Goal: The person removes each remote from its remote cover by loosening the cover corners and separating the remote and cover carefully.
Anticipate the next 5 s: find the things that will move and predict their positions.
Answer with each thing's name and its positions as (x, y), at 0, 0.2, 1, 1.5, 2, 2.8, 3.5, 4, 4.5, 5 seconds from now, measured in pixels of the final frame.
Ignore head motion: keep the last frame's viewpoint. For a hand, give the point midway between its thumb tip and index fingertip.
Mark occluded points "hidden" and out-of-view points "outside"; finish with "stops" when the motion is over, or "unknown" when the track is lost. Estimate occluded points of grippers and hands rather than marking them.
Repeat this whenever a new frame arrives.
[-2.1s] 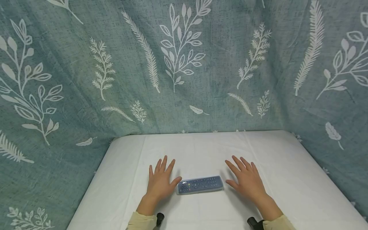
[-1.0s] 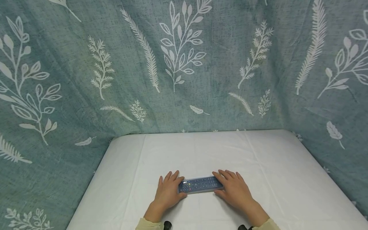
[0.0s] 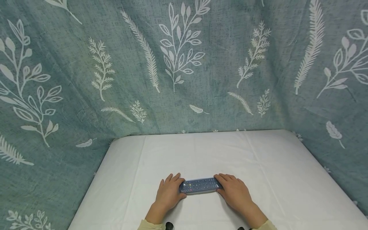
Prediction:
black remote control: (201, 185) (201, 186) (203, 182) (204, 176) (203, 173) (201, 176) (203, 176) stops
translucent blue silicone remote cover: (201, 186) (201, 187) (203, 183) (204, 177) (203, 173) (201, 176) (203, 176) stops
left hand: (190, 186) (190, 186) (192, 176) (193, 166) (197, 158) (195, 160) (202, 161) (203, 167) (204, 173) (205, 174)
right hand: (219, 180) (220, 181) (222, 183) (222, 181) (215, 181) (216, 176) (210, 162) (211, 169) (212, 175) (212, 175)

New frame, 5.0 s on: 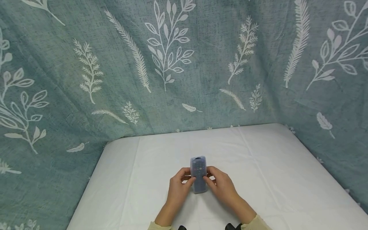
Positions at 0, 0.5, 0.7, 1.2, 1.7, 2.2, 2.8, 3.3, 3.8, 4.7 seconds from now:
left hand: (199, 172) (199, 173) (196, 171) (196, 165) (200, 168) (198, 166) (198, 166) (199, 168) (199, 170) (199, 162)
right hand: (207, 173) (207, 172) (208, 172) (208, 172) (207, 174) (209, 169) (208, 157) (204, 157) (203, 161) (202, 162)

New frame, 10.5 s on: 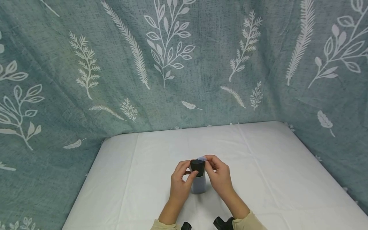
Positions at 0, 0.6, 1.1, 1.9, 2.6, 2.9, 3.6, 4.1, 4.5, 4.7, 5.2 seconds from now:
black remote control: (198, 177) (198, 177) (198, 175) (198, 175) (198, 176) (198, 176) (199, 175) (199, 170) stops
right hand: (207, 159) (207, 160) (206, 161) (207, 162) (207, 165) (208, 167) (208, 168) (208, 163) stops

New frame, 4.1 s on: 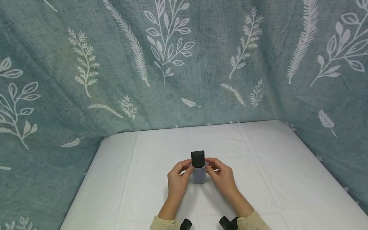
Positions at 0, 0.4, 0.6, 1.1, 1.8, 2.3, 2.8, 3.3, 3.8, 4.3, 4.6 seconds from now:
black remote control: (198, 168) (198, 168) (199, 167) (199, 167) (199, 168) (200, 169) (200, 169) (200, 171) (200, 172) (200, 173) (201, 177)
translucent blue silicone remote cover: (199, 174) (199, 173) (199, 174) (199, 174) (199, 175) (200, 176) (200, 177) (200, 179) (200, 180) stops
left hand: (197, 162) (196, 163) (196, 163) (196, 164) (196, 168) (197, 170) (196, 171) (196, 173) stops
right hand: (208, 161) (208, 162) (208, 162) (210, 163) (211, 166) (211, 170) (210, 171) (211, 173) stops

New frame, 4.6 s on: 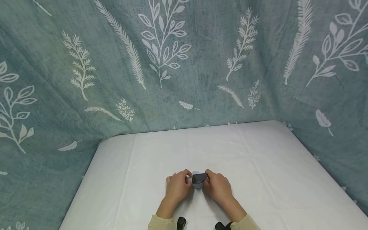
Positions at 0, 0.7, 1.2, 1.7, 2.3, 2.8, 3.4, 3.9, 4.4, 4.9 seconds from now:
black remote control: (199, 180) (199, 177) (199, 174) (197, 166) (201, 168) (199, 170) (198, 174) stops
translucent blue silicone remote cover: (197, 185) (196, 184) (200, 183) (189, 169) (186, 165) (183, 160) (186, 163) (186, 163) (184, 164) (181, 171)
left hand: (194, 177) (200, 176) (200, 176) (197, 172) (192, 169) (188, 166) (192, 168) (192, 166) (192, 164) (185, 162)
right hand: (209, 177) (209, 177) (209, 177) (206, 171) (214, 159) (215, 165) (206, 173) stops

